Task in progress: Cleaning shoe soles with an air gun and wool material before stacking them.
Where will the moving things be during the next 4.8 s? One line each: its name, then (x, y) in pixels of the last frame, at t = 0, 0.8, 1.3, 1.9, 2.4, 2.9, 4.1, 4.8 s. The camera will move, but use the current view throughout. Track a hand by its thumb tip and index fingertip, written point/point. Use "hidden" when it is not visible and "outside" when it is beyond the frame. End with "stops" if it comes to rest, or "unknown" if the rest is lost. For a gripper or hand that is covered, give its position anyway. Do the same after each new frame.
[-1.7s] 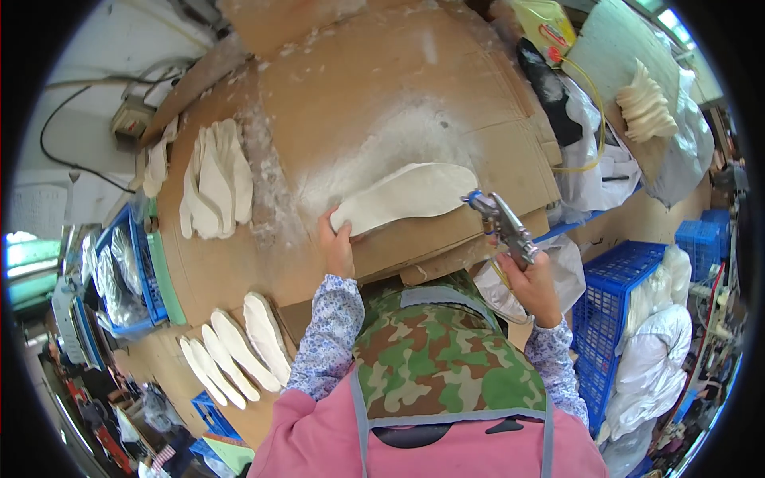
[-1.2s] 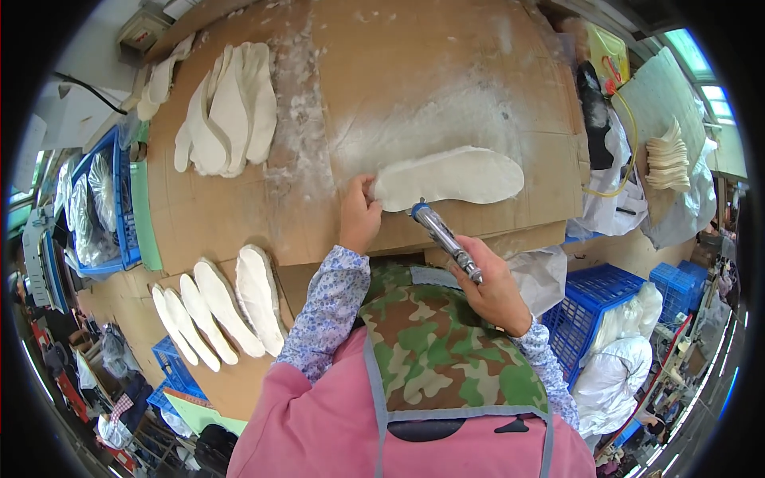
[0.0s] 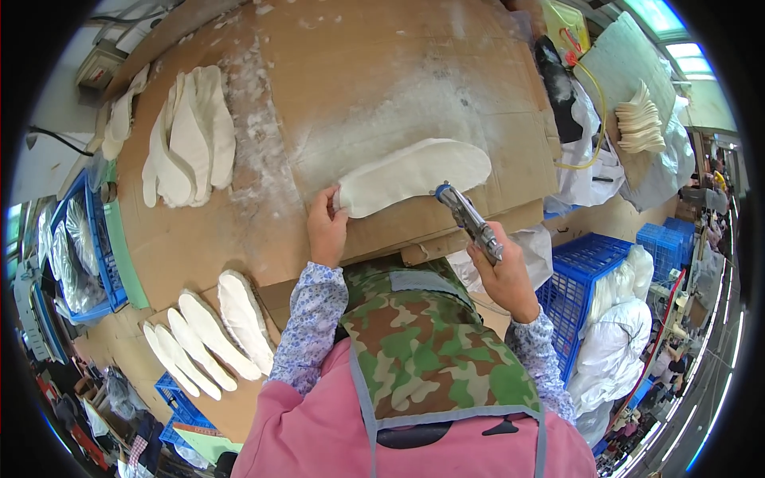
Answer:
metal spray gun with blue nozzle: (467, 220) (515, 208) (500, 207) (489, 212) (561, 180) (450, 175) (342, 237) (364, 237)
white wool insole: (414, 172) (407, 173) (407, 173) (414, 170) (328, 166) (169, 402) (180, 447) (214, 421)
left hand: (343, 209)/(338, 189) (339, 209)/(335, 189) (339, 209)/(334, 190) (347, 205)/(344, 184) (282, 245)/(265, 207) (186, 443)/(170, 432) (201, 465)/(195, 462) (259, 454)/(263, 464)
right hand: (472, 251)/(477, 231) (509, 234)/(517, 222) (496, 237)/(503, 222) (489, 242)/(494, 224) (550, 216)/(551, 188) (469, 215)/(454, 182) (371, 272)/(362, 252) (385, 276)/(373, 261)

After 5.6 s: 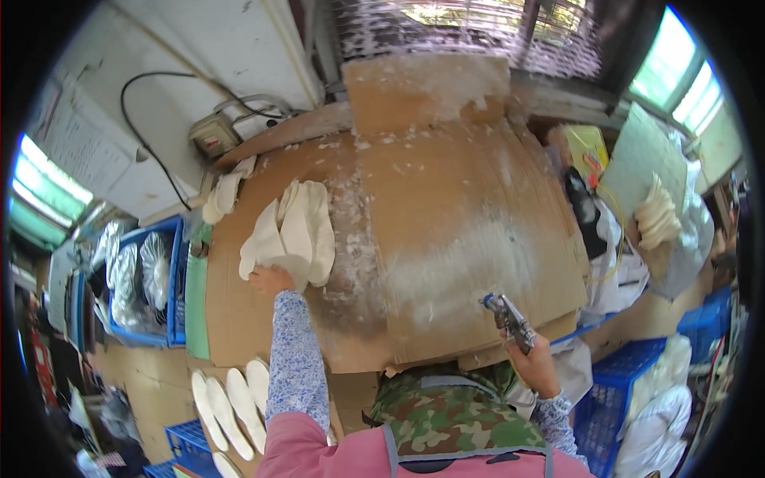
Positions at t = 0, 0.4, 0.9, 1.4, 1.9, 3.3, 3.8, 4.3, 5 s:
metal spray gun with blue nozzle: (509, 320) (535, 321) (535, 323) (465, 326) (463, 320) (524, 258) (501, 284) (502, 281) (460, 327)
white wool insole: (269, 239) (294, 158) (452, 273) stops
left hand: (271, 264)/(256, 267) (277, 169)/(274, 157) (411, 311)/(404, 294) (408, 320)/(395, 309) stops
right hand: (510, 347)/(507, 334) (530, 344)/(530, 331) (532, 349)/(530, 333) (477, 347)/(472, 327) (476, 341)/(473, 324) (525, 280)/(528, 271) (507, 305)/(509, 295) (504, 305)/(507, 294) (474, 344)/(472, 330)

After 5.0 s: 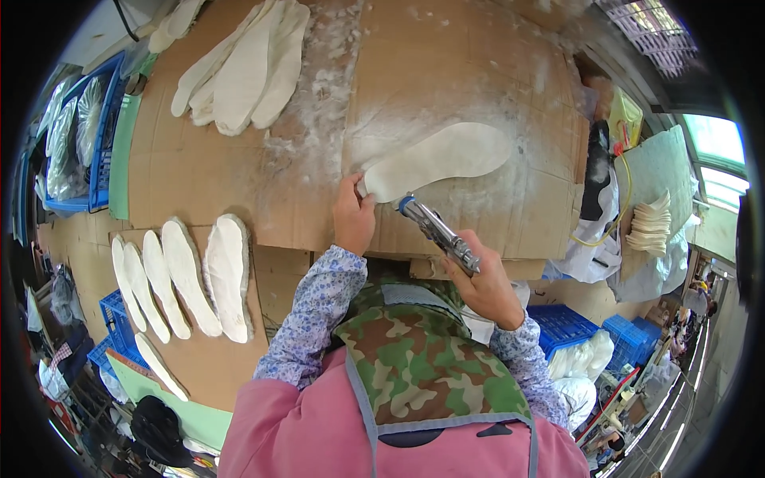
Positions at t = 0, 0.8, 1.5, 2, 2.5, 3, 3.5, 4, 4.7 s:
metal spray gun with blue nozzle: (439, 232) (563, 198) (416, 219) (414, 226) (500, 239) (518, 236) (503, 215) (508, 224) (537, 241)
white wool insole: (435, 158) (313, 186) (162, 379) (174, 368) stops
white wool insole: (213, 62) (213, 62) (213, 62) (213, 62) (213, 62) (213, 62) (221, 58) (269, 24) (468, 63)
left hand: (369, 196)/(361, 178) (243, 270)/(234, 225) (180, 421)/(171, 410) (224, 396)/(225, 399) (146, 291)/(152, 296) (217, 65)/(212, 77) (177, 80)/(178, 74) (249, 30)/(252, 18) (425, 48)/(447, 44)
right hand: (449, 262)/(451, 241) (547, 228)/(548, 201) (421, 257)/(417, 241) (417, 267)/(412, 249) (487, 273)/(486, 256) (507, 269)/(506, 252) (493, 250)/(492, 232) (493, 253)/(495, 234) (522, 270)/(525, 253)

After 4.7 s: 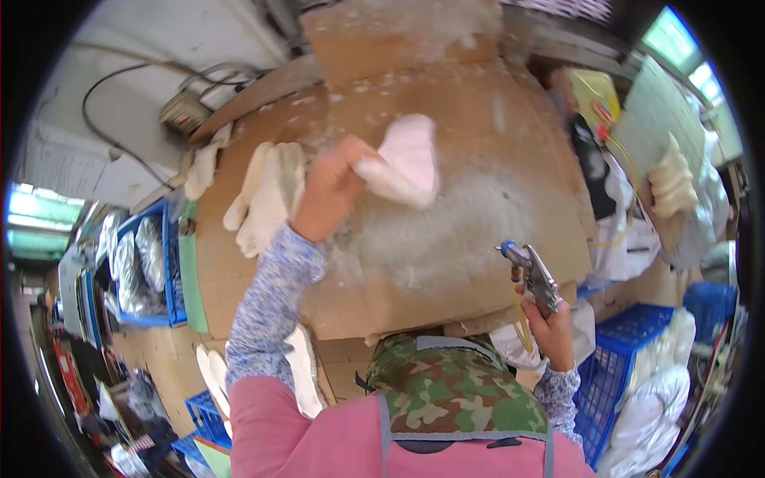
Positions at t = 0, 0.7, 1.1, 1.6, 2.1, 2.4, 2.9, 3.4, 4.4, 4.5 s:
metal spray gun with blue nozzle: (533, 274) (578, 303) (556, 299) (573, 298) (558, 287) (526, 269) (525, 251) (522, 251) (511, 242) (518, 238)
white wool insole: (404, 165) (459, 254) (453, 275) (503, 191) (444, 228) (437, 238) (432, 242) (434, 239) (429, 243) (428, 244)
left hand: (363, 177)/(374, 168) (453, 286)/(471, 275) (452, 245)/(481, 229) (469, 164)/(479, 155) (392, 265)/(385, 246) (384, 284)/(384, 268) (453, 244)/(463, 228) (442, 257)/(455, 239) (431, 268)/(447, 248) (431, 267)/(447, 249)
right hand: (527, 304)/(525, 289) (565, 327)/(567, 313) (546, 322)/(558, 300) (564, 323)/(572, 305) (550, 313)/(551, 297) (525, 297)/(524, 281) (521, 277)/(521, 267) (520, 282)/(517, 265) (513, 266)/(517, 257) (518, 262)/(522, 254)

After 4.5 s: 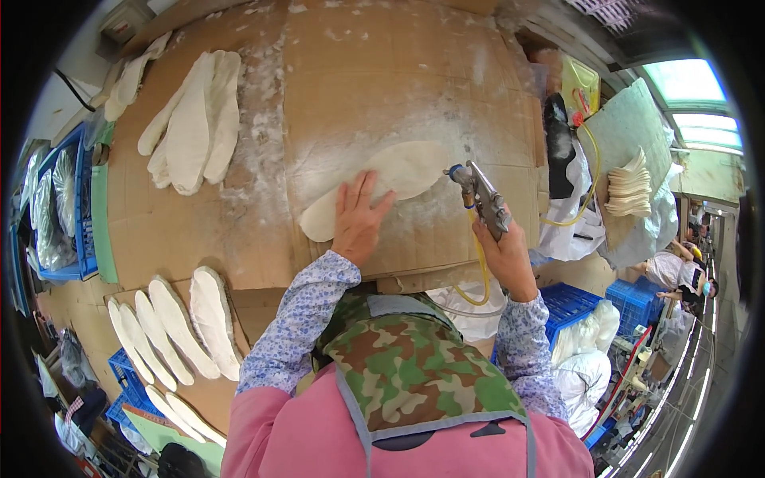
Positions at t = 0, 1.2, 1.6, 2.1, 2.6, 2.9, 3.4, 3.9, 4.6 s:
metal spray gun with blue nozzle: (482, 197) (407, 224) (368, 251) (379, 247) (415, 222) (462, 195) (521, 211) (470, 232) (357, 255)
white wool insole: (372, 186) (366, 187) (362, 189) (362, 189) (370, 186) (374, 184) (398, 183) (172, 374) (233, 421)
left hand: (369, 214)/(391, 194) (316, 256)/(326, 234) (312, 265)/(324, 240) (313, 260)/(315, 239) (315, 233)/(300, 212) (309, 232)/(301, 212) (315, 220)/(310, 180) (154, 431)/(127, 392) (268, 453)/(260, 449)
right hand: (479, 223)/(484, 216) (418, 252)/(421, 234) (388, 275)/(384, 254) (394, 275)/(392, 253) (423, 251)/(427, 233) (460, 225)/(464, 211) (502, 237)/(500, 227) (465, 263)/(463, 238) (369, 282)/(362, 269)

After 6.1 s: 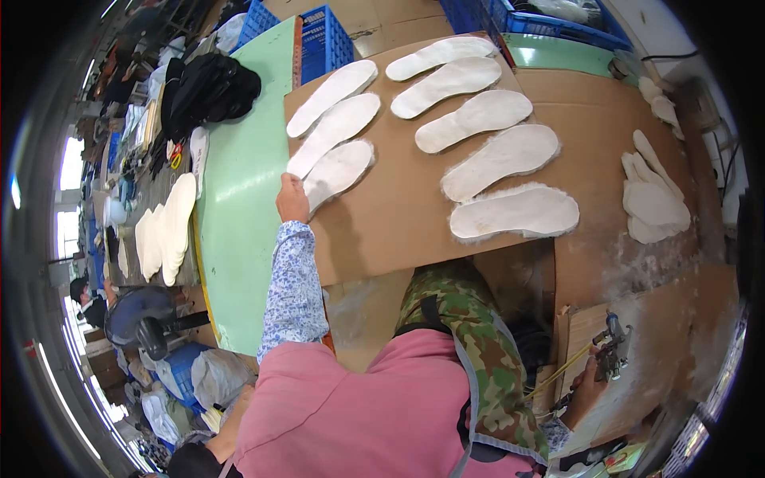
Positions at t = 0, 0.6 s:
metal spray gun with blue nozzle: (611, 347) (596, 375)
white wool insole: (333, 133) (339, 117)
left hand: (300, 186)/(296, 182) (353, 140)/(372, 126)
right hand: (594, 359)/(596, 350) (577, 382)/(579, 375)

